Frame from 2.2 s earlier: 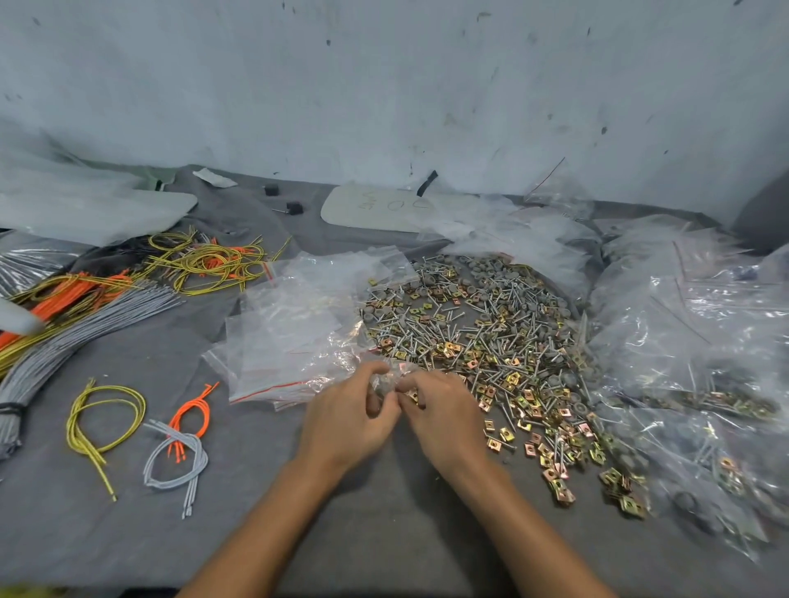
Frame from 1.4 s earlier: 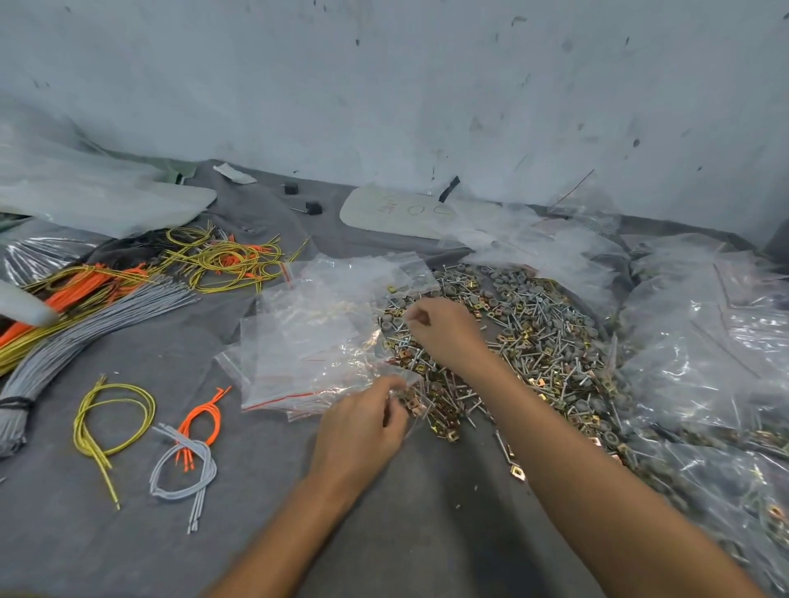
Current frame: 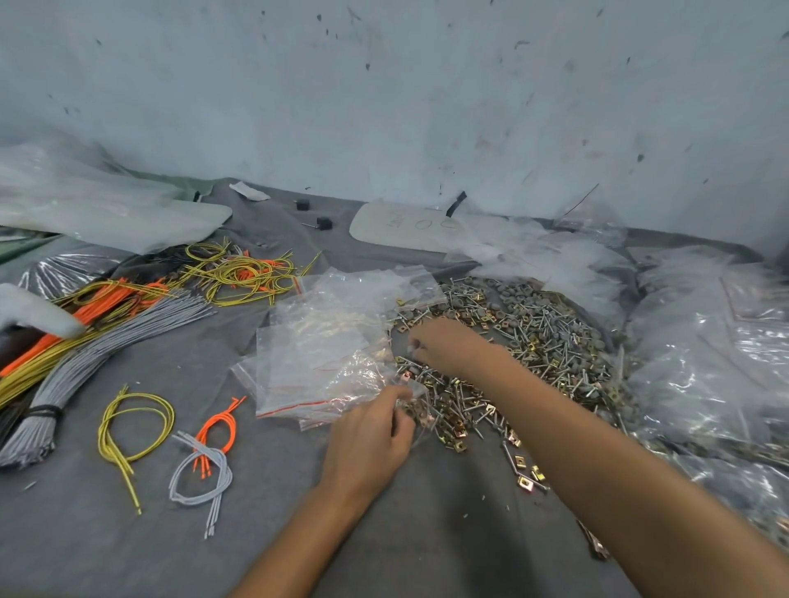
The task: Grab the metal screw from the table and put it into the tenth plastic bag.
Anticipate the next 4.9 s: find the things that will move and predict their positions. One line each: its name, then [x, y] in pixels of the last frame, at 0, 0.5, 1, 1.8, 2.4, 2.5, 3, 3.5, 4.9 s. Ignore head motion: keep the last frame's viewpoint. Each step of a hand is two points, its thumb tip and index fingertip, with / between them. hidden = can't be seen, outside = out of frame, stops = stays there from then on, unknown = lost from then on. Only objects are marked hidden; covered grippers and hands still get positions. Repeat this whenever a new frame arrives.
right hand: [412, 348]/[418, 353] [460, 391]/[459, 416] [414, 411]/[410, 408] [426, 411]/[418, 390] [417, 429]/[401, 415] [424, 422]/[411, 412] [485, 316]/[478, 315] [493, 302]/[490, 299] [410, 423]/[399, 406]

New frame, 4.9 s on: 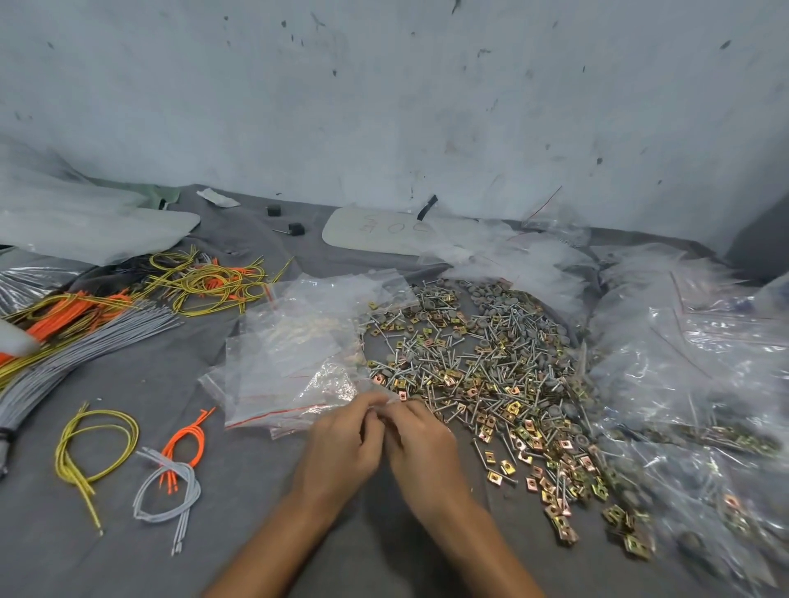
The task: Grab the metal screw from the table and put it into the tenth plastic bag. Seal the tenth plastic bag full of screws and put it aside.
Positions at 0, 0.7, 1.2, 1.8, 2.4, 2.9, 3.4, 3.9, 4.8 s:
small clear zip bag: [381, 407] [392, 417] [386, 414] [387, 413] [380, 413] [380, 420] [385, 411] [410, 424] [435, 398]
metal screw: hidden hidden hidden [457, 322] [402, 421] hidden hidden hidden hidden
left hand: [370, 414]/[385, 397] [372, 412]/[387, 393] [375, 415]/[388, 394] [373, 413]/[386, 395] [373, 410]/[387, 392] [401, 459]/[381, 424] [371, 447]/[369, 439] [377, 389]/[377, 389] [426, 334]/[429, 342]
right hand: [382, 425]/[370, 410] [418, 419]/[409, 415] [464, 326]/[460, 330] [451, 342]/[447, 342] [388, 420]/[380, 404] [403, 400]/[390, 392] [408, 382]/[391, 378] [446, 364]/[424, 366] [439, 338]/[442, 341]

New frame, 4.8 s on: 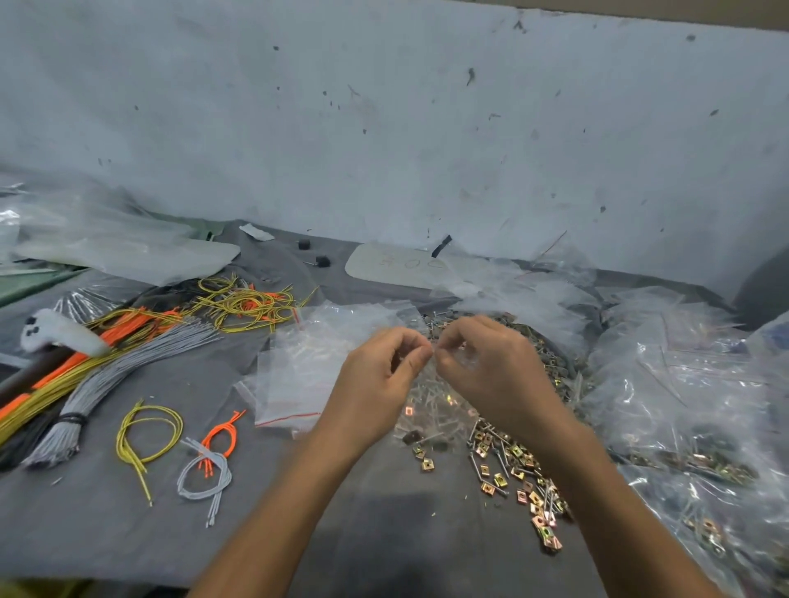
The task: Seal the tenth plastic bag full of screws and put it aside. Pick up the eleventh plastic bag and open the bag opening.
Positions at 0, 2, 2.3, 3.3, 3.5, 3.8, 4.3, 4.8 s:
small clear zip bag: hidden [328, 377] [328, 380] [405, 444] [377, 431] [409, 420] [412, 431] [391, 425]
left hand: [426, 349]/[429, 355] [349, 396]/[347, 383] [350, 389]/[345, 375] [408, 453]/[412, 454] [410, 456]/[406, 457] [407, 432]/[414, 412] [410, 450]/[420, 426] [389, 445]/[393, 432]

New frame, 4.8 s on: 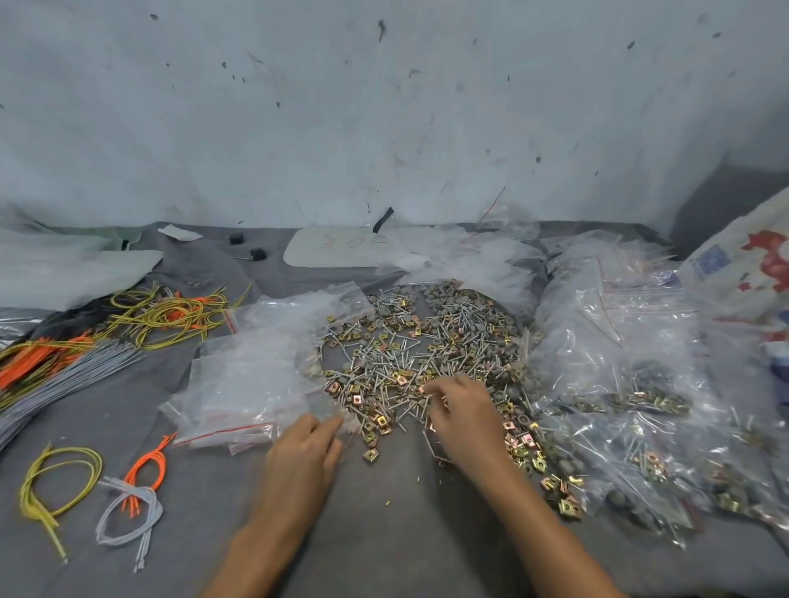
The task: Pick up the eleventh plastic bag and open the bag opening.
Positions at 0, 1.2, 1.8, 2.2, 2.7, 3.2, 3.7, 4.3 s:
metal screw: hidden hidden hidden [403, 366] [392, 378] [353, 424] hidden hidden
left hand: [335, 441]/[339, 425] [337, 443]/[349, 413] [334, 439]/[346, 415] stops
right hand: [434, 396]/[423, 389] [413, 395]/[422, 393] [400, 376]/[398, 374] [412, 362]/[414, 375] [396, 389]/[390, 379] [358, 432]/[359, 432] [337, 435]/[335, 428] [408, 388]/[407, 387]

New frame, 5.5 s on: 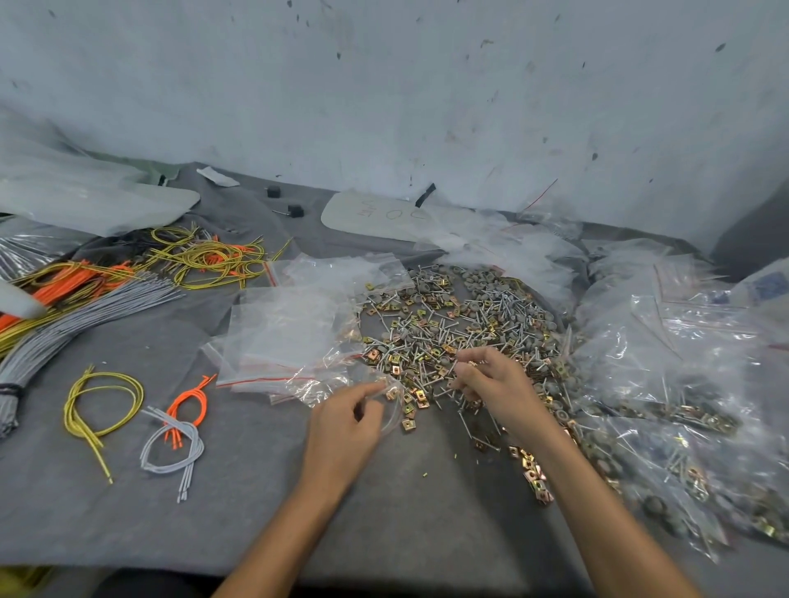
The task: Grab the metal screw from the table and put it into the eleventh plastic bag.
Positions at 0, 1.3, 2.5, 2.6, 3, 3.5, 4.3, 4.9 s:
right hand: [458, 366]/[455, 362] [445, 361]/[444, 373] [390, 408]/[380, 397] [413, 394]/[408, 390] [450, 379]/[446, 378] [450, 375]/[455, 387] [414, 404]/[413, 389] [440, 387]/[434, 383]

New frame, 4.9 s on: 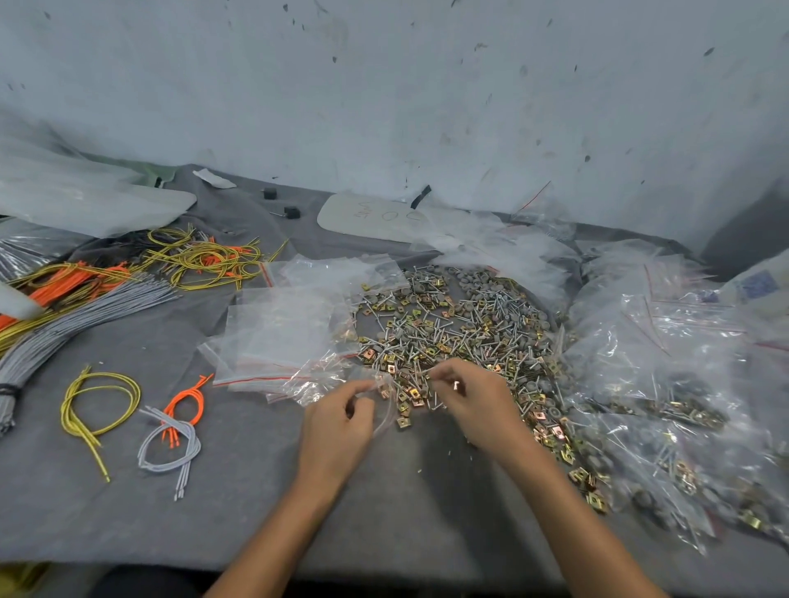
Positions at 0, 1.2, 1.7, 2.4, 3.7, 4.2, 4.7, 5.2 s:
right hand: [435, 385]/[428, 382] [445, 390]/[447, 404] [374, 400]/[377, 400] [422, 391]/[413, 390] [381, 404]/[391, 405] [436, 388]/[433, 385] [442, 386]/[444, 394] [370, 404]/[369, 400]

